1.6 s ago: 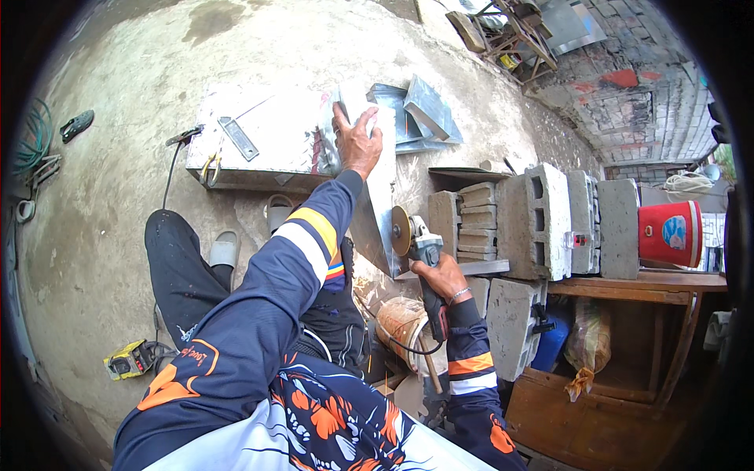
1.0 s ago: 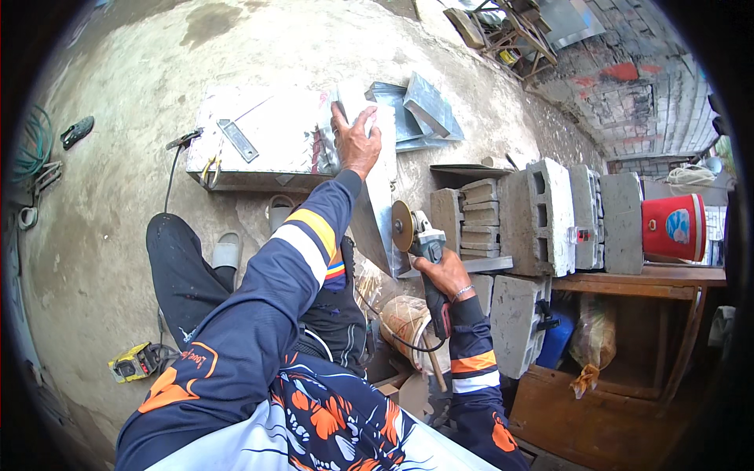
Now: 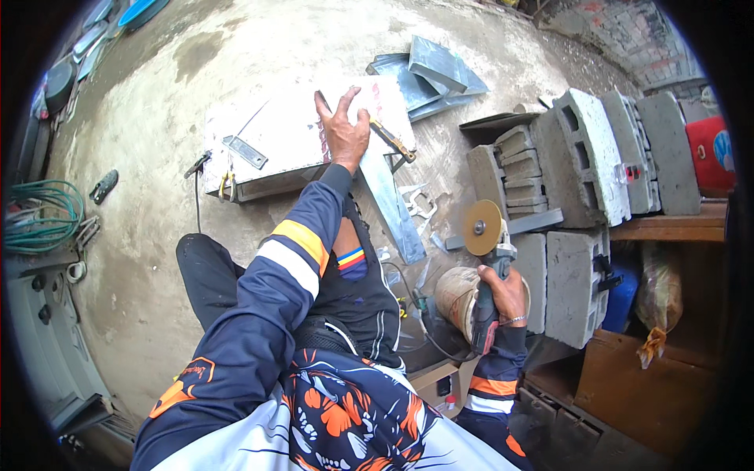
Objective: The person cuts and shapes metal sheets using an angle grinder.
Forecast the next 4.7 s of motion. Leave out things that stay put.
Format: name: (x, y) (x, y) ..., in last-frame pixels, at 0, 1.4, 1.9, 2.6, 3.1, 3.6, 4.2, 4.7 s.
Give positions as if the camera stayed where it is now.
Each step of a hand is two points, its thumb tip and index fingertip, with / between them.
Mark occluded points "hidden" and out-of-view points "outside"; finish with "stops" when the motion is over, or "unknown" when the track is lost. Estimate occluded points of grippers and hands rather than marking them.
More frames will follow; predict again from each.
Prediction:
angle grinder: (494, 271) (457, 251) (454, 250) (452, 251) (452, 249) (451, 243) stops
right hand: (482, 269)/(484, 272) (441, 253)/(452, 249) (438, 250)/(451, 248) (435, 253)/(448, 253) (436, 252)/(453, 246) (432, 246)/(450, 239) stops

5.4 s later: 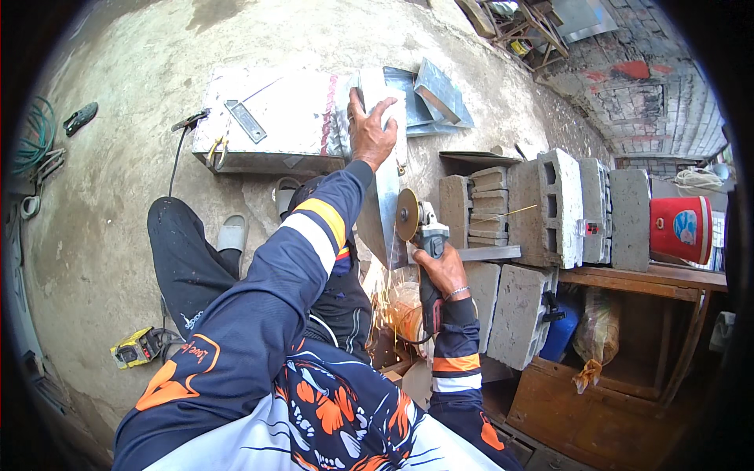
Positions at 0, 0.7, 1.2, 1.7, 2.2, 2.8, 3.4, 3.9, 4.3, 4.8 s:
angle grinder: (430, 253) (429, 252) (428, 251) (428, 250) (429, 249) (429, 248) (429, 247) (432, 256) (430, 291) (409, 319)
folded galvanized sheet-metal tray: hidden (382, 178) (381, 178) (381, 179) (381, 177) (381, 178) (381, 177) (380, 178) (376, 178) (363, 176)
right hand: (417, 254)/(426, 252) (417, 251)/(427, 251) (414, 251)/(424, 251) (414, 250)/(426, 250) (414, 249)/(425, 249) (416, 247)/(427, 246) (414, 248)/(426, 248) (417, 253)/(423, 257) (420, 289)/(421, 292) (403, 312)/(401, 314)

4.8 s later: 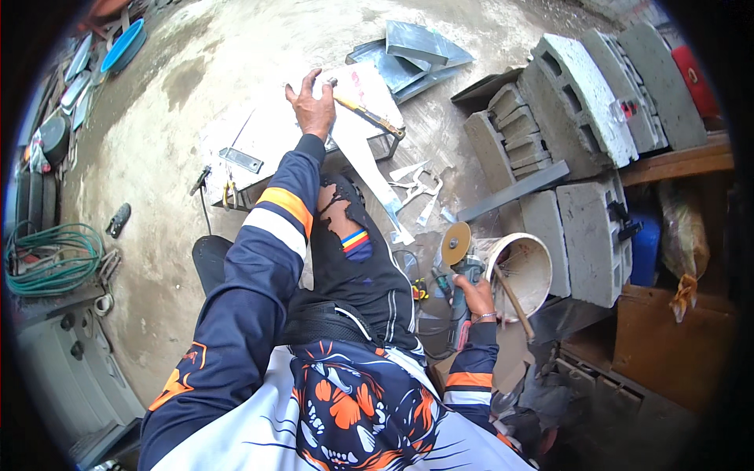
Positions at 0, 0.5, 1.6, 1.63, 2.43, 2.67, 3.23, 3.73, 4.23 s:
angle grinder: (464, 283) (455, 284) (450, 291) (451, 291) (453, 295) (453, 295) (453, 291) (458, 297) (457, 299)
folded galvanized sheet-metal tray: (357, 157) (342, 158) (338, 147) (340, 147) (337, 169) (336, 165) (330, 159) (327, 155) (324, 153)
left hand: (328, 86)/(320, 70) (309, 90)/(302, 76) (288, 116)/(270, 106) (291, 119)/(272, 108) (281, 158)/(261, 145) (283, 163)/(260, 152) (279, 164)/(269, 174) (330, 100)/(329, 125) (327, 112)/(324, 116)
right hand: (455, 277)/(456, 279) (447, 279)/(447, 283) (443, 289)/(444, 291) (444, 290)/(445, 291) (447, 294)/(448, 296) (448, 294)/(448, 295) (447, 291)/(449, 294) (454, 296)/(455, 300) (452, 295)/(451, 301)

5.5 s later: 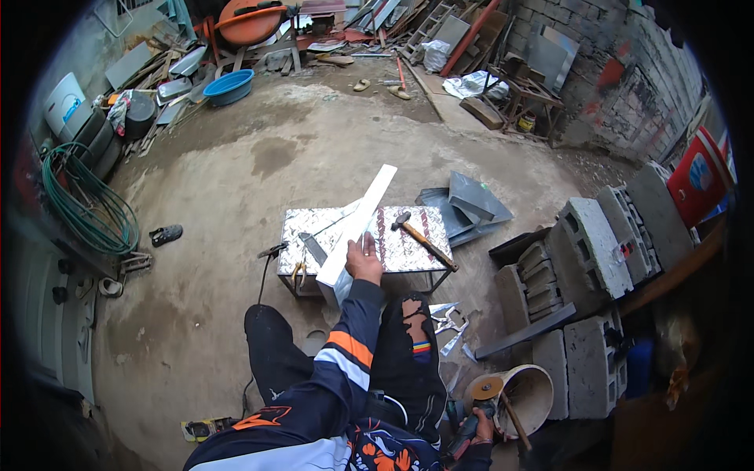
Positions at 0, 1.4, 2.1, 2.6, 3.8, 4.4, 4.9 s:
angle grinder: (477, 416) (472, 408) (480, 397) (487, 387) (463, 329) (447, 309) (446, 307)
folded galvanized sheet-metal tray: (357, 233) (357, 238) (358, 211) (381, 253) (390, 257) stops
left hand: (348, 242)/(354, 238) (359, 265)/(340, 226) (386, 246)/(351, 218) (399, 315)/(365, 287) (409, 318)/(374, 281) (405, 320)/(372, 280) (403, 318)/(370, 279)
right hand: (476, 409)/(475, 413) (471, 406)/(467, 410) (478, 395)/(476, 398) (483, 383)/(484, 386) (452, 326)/(457, 330) (434, 312)/(445, 311) (434, 310)/(443, 310)

